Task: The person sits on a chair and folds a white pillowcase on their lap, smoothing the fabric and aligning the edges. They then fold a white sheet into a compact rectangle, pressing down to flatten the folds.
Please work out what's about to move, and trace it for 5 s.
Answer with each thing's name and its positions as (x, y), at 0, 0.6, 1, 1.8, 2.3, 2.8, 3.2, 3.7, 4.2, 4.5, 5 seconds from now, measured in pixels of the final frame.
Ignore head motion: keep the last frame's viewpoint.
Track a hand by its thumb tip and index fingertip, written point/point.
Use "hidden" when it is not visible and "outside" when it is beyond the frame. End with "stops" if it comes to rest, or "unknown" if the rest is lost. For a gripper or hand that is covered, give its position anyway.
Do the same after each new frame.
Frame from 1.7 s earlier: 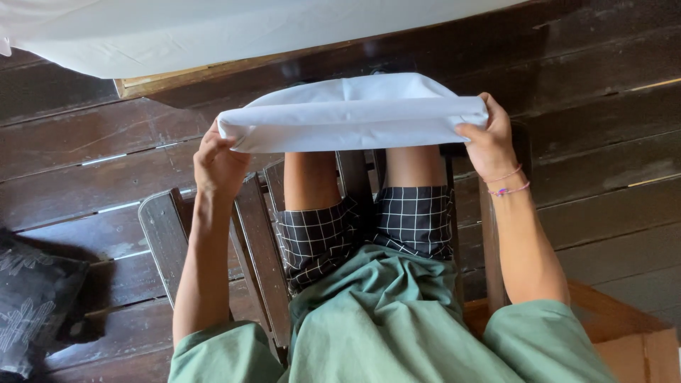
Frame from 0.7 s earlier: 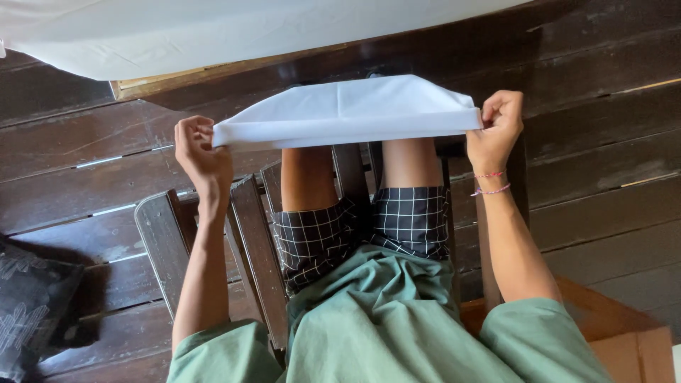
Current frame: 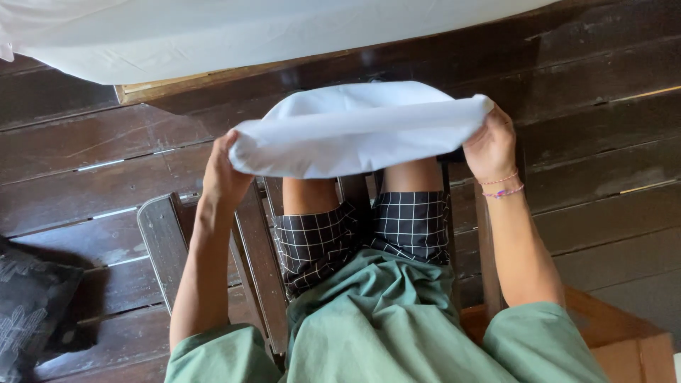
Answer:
white pillowcase: (356, 129) (355, 122) (353, 122) (336, 118) (325, 111) (329, 105) (332, 106) (332, 103) (340, 115) (334, 115) (361, 98)
left hand: (231, 130)/(248, 132) (240, 141)/(240, 119) (244, 141)/(230, 133) (234, 150)/(224, 136) (235, 159)/(224, 140) (231, 159)/(217, 138) (220, 160)/(213, 154) (228, 148)/(223, 147) (238, 144)/(249, 146) (215, 140)/(243, 135) (261, 147)/(271, 146)
right hand: (487, 103)/(481, 111) (465, 125)/(475, 107) (465, 119)/(483, 105) (453, 114)/(460, 107) (442, 110)/(445, 109) (453, 105)/(459, 105) (459, 102)/(465, 99) (455, 85)/(457, 78) (446, 103)/(451, 97) (471, 69)/(449, 81) (523, 76)/(512, 66)

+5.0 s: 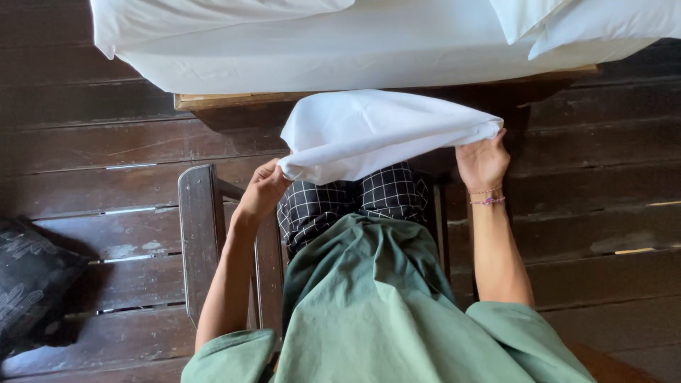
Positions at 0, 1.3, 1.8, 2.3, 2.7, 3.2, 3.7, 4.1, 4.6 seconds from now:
white pillowcase: (372, 133) (348, 137) (349, 138) (349, 143) (351, 141) (352, 145) (351, 145) (354, 145) (352, 137)
left hand: (281, 166)/(290, 167) (271, 169)/(263, 154) (254, 185)/(246, 157) (260, 164)/(253, 159) (264, 160)/(262, 152) (256, 164)/(268, 165) (273, 175)/(273, 161) (262, 178)/(266, 174) (244, 156)/(257, 153)
right hand: (501, 127)/(492, 118) (440, 152)/(446, 145) (454, 149)/(456, 143) (450, 150)/(454, 141) (443, 151)/(446, 138) (444, 144)/(441, 150) (451, 144)/(449, 150) (457, 137)/(457, 144) (458, 127)/(456, 134)

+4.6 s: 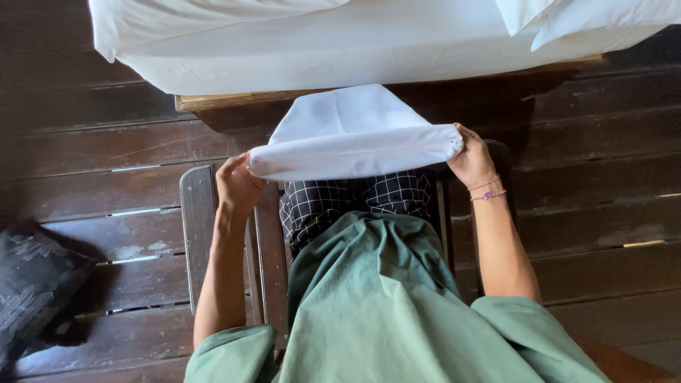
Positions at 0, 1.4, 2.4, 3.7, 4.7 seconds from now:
left hand: (243, 157)/(255, 155) (269, 165)/(258, 154) (253, 168)/(246, 157) (253, 157)/(269, 158) (265, 175)/(261, 166)
right hand: (457, 126)/(455, 133) (456, 145)/(464, 139) (452, 141)/(459, 136) (460, 126)/(457, 138) (455, 148)/(458, 143)

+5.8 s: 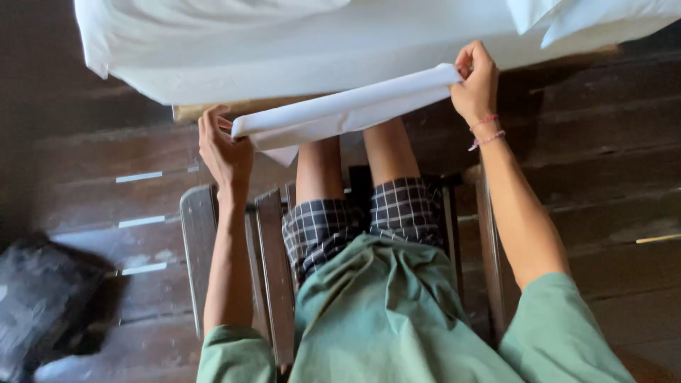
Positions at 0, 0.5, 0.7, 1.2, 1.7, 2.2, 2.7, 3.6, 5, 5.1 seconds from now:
white pillowcase: (344, 112) (349, 105) (347, 103) (345, 118) (338, 118) (340, 128) (342, 132) (340, 121) stops
left hand: (235, 134)/(223, 110) (241, 135)/(235, 98) (241, 131)/(238, 94) (257, 148)/(259, 120) (258, 124)/(259, 128) (233, 123)/(249, 128) (238, 130)/(252, 139) (251, 138)/(244, 123) (250, 122)/(248, 118) (253, 122)/(253, 123)
right hand: (455, 72)/(459, 70) (453, 100)/(453, 89) (449, 100)/(450, 93) (436, 121)/(435, 111) (420, 120)/(420, 106) (425, 109)/(424, 114) (446, 103)/(440, 108) (425, 120)/(430, 109) (435, 97)/(441, 91) (432, 94)/(434, 91)

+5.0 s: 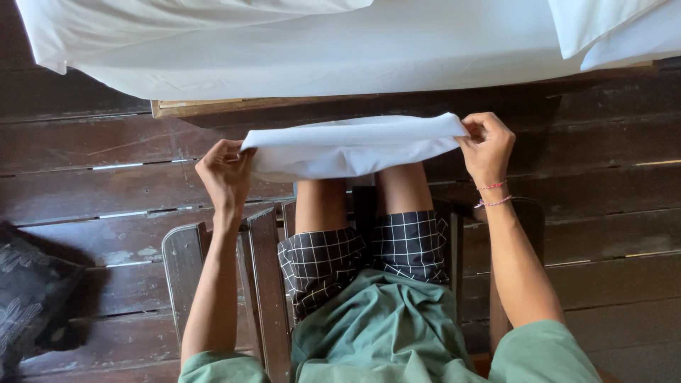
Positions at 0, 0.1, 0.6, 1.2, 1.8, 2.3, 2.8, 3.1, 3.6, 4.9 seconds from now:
white pillowcase: (349, 146) (347, 146) (360, 156) (359, 140) (351, 146) (355, 143) (352, 148) (350, 143) (347, 146) (365, 141)
left hand: (251, 147)/(249, 144) (254, 147)/(254, 148) (254, 149)/(266, 151) (269, 159)/(265, 146) (243, 168)/(245, 135) (249, 178)/(252, 132) (256, 161)/(254, 138) (246, 154)/(244, 140) (261, 144)/(270, 152) (255, 148)/(271, 142)
right hand: (455, 127)/(463, 123) (452, 124)/(455, 121) (464, 126)/(457, 128) (449, 135)/(458, 125) (455, 139)/(454, 133) (457, 135)/(458, 124) (447, 143)/(451, 129) (451, 135)/(463, 129) (445, 125)/(446, 120) (481, 120)/(489, 118)

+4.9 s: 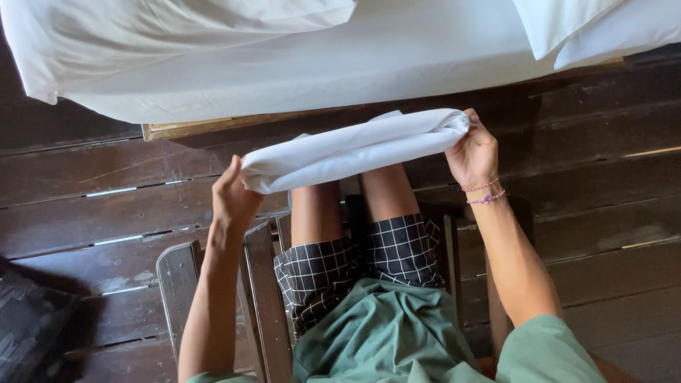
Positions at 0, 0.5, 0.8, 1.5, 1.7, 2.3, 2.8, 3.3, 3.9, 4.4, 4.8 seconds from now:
white pillowcase: (354, 150) (344, 152) (344, 154) (350, 157) (355, 164) (350, 184) (349, 183) (348, 171) (335, 166) (341, 160) (354, 150)
left hand: (246, 162)/(261, 155) (252, 166)/(249, 152) (253, 170)/(249, 152) (249, 196)/(243, 148) (259, 200)/(258, 155) (268, 185)/(261, 192) (282, 220)/(283, 197) (256, 185)/(251, 173) (242, 166)/(249, 159) (227, 155)/(261, 153) (250, 160)/(275, 158)
right hand: (465, 124)/(473, 121) (451, 135)/(460, 121) (432, 142)/(448, 128) (452, 144)/(449, 135) (449, 159)/(446, 146) (431, 165)/(436, 165) (411, 208)/(412, 183) (434, 178)/(430, 163) (431, 163)/(430, 152) (452, 132)/(446, 126) (463, 127)/(454, 111)

